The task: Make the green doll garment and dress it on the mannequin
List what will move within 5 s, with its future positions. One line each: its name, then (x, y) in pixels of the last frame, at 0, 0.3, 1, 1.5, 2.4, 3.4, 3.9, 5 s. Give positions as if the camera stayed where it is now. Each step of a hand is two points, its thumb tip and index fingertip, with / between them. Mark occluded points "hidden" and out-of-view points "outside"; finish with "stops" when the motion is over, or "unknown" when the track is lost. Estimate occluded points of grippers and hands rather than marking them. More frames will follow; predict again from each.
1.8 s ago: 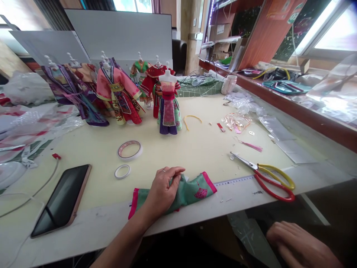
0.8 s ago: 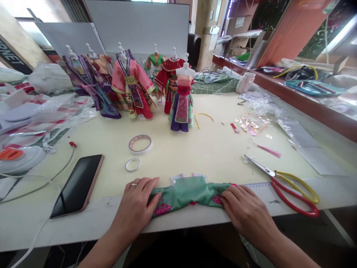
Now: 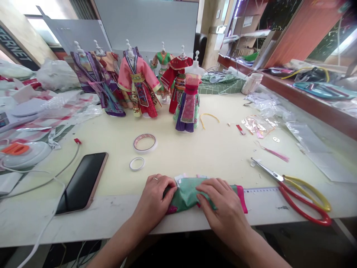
left hand: (174, 187)/(175, 191) (173, 185)/(175, 189) (178, 183)/(182, 188) (180, 185)/(182, 188) (181, 182)/(183, 187) (181, 184)/(181, 190) stops
right hand: (203, 194)/(195, 191) (189, 181)/(182, 176) (187, 183)/(184, 184) (188, 182)/(187, 186) (189, 183)/(184, 185) (189, 181)/(188, 187) (186, 180)/(187, 187) (186, 180)/(184, 185)

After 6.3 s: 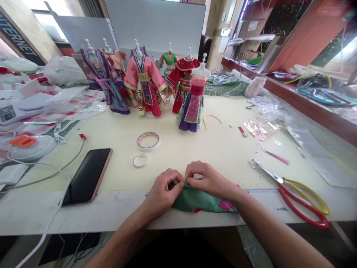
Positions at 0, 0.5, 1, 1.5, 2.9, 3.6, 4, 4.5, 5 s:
green doll jacket with pink cuffs: (194, 199) (195, 199) (195, 197) (194, 198) (198, 197) (198, 198) (198, 198) (199, 201) (200, 205)
left hand: (184, 182)/(183, 189) (185, 182)/(184, 189) (185, 181)/(184, 188) (184, 181)/(184, 188) (178, 189)/(178, 183) (183, 191)/(182, 192) (182, 189)/(185, 192) (179, 200)/(188, 204) (176, 197)/(183, 200)
right hand: (190, 180)/(190, 185) (192, 181)/(190, 185) (193, 179)/(190, 182) (192, 180)/(191, 183) (297, 244)/(283, 230) (220, 196)/(214, 195) (221, 194)/(215, 186) (222, 204)/(213, 188) (221, 199)/(220, 203)

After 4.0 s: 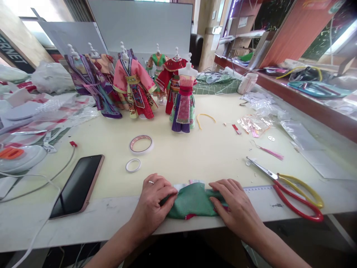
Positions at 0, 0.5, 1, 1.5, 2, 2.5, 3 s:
green doll jacket with pink cuffs: (191, 200) (192, 204) (192, 208) (192, 208) (192, 208) (198, 160) (205, 98)
left hand: (174, 192)/(178, 195) (171, 205)/(179, 208) (168, 201)/(174, 204) (170, 203)/(175, 206) (170, 199)/(176, 202) (176, 142)/(178, 143) (184, 77)/(182, 84)
right hand: (214, 195)/(208, 187) (216, 205)/(206, 190) (215, 200)/(213, 205) (216, 204)/(208, 194) (212, 198)/(210, 197) (227, 147)/(227, 149) (230, 78)/(231, 83)

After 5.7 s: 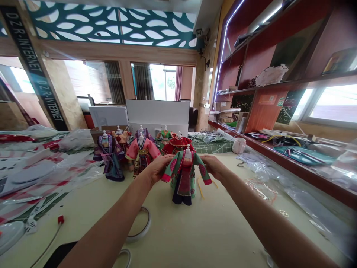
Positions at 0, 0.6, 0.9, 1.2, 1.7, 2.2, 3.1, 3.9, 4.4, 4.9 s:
green doll jacket with pink cuffs: (186, 163) (181, 164) (179, 163) (180, 163) (178, 162) (187, 161) (186, 162) (187, 164) stops
left hand: (179, 158)/(180, 158) (175, 161)/(176, 163) (170, 160)/(173, 164) (163, 162)/(167, 157) (164, 157)/(169, 159) (177, 163)/(180, 173) (180, 168)/(176, 171) (177, 165)/(175, 170) (175, 166)/(173, 170) (174, 166)/(172, 170)
right hand: (196, 157)/(197, 159) (177, 174)/(178, 178) (178, 171)/(182, 176) (188, 172)/(190, 170) (184, 158)/(180, 157) (190, 158)/(191, 157) (187, 163)/(190, 168) (192, 167)/(192, 166) (191, 170)/(191, 160) (189, 171)/(189, 161)

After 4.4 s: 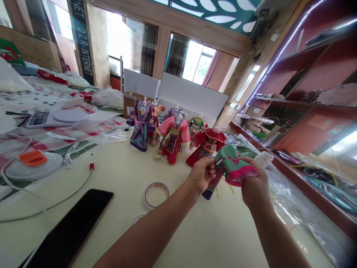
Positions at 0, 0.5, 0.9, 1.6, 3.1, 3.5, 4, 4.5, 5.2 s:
green doll jacket with pink cuffs: (231, 164) (231, 164) (231, 163) (230, 162) (228, 157) (227, 156) (223, 157) (219, 159) (223, 160)
left hand: (216, 159)/(211, 162) (216, 159)/(210, 161) (216, 159)/(210, 161) (216, 159)/(212, 161) (218, 162)/(215, 157) (220, 156)/(217, 159) (214, 157)/(213, 163) (212, 159)/(212, 164) (193, 149)/(189, 145)
right hand: (235, 170)/(238, 159) (234, 170)/(234, 159) (233, 169)/(234, 159) (232, 172)/(231, 159) (233, 156)/(229, 162) (232, 156)/(228, 162) (228, 153)/(225, 153) (228, 155)/(226, 150) (247, 174)/(246, 174)

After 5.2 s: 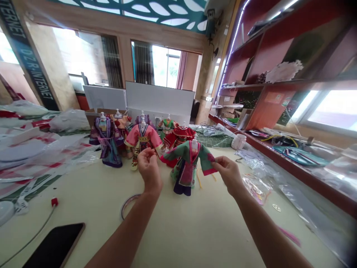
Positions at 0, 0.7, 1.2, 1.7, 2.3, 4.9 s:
green doll jacket with pink cuffs: (190, 156) (208, 154) (205, 154) (208, 154) (203, 153) (193, 158)
left hand: (157, 153)/(153, 150) (211, 147)/(205, 142) (211, 145)/(210, 140) (208, 156)/(203, 157) (199, 162)/(205, 165) (202, 168)/(202, 166)
right hand: (211, 162)/(212, 163) (215, 156)/(217, 146) (214, 164)/(213, 158) (218, 156)/(216, 154) (224, 152)/(223, 154) (202, 164)/(203, 166)

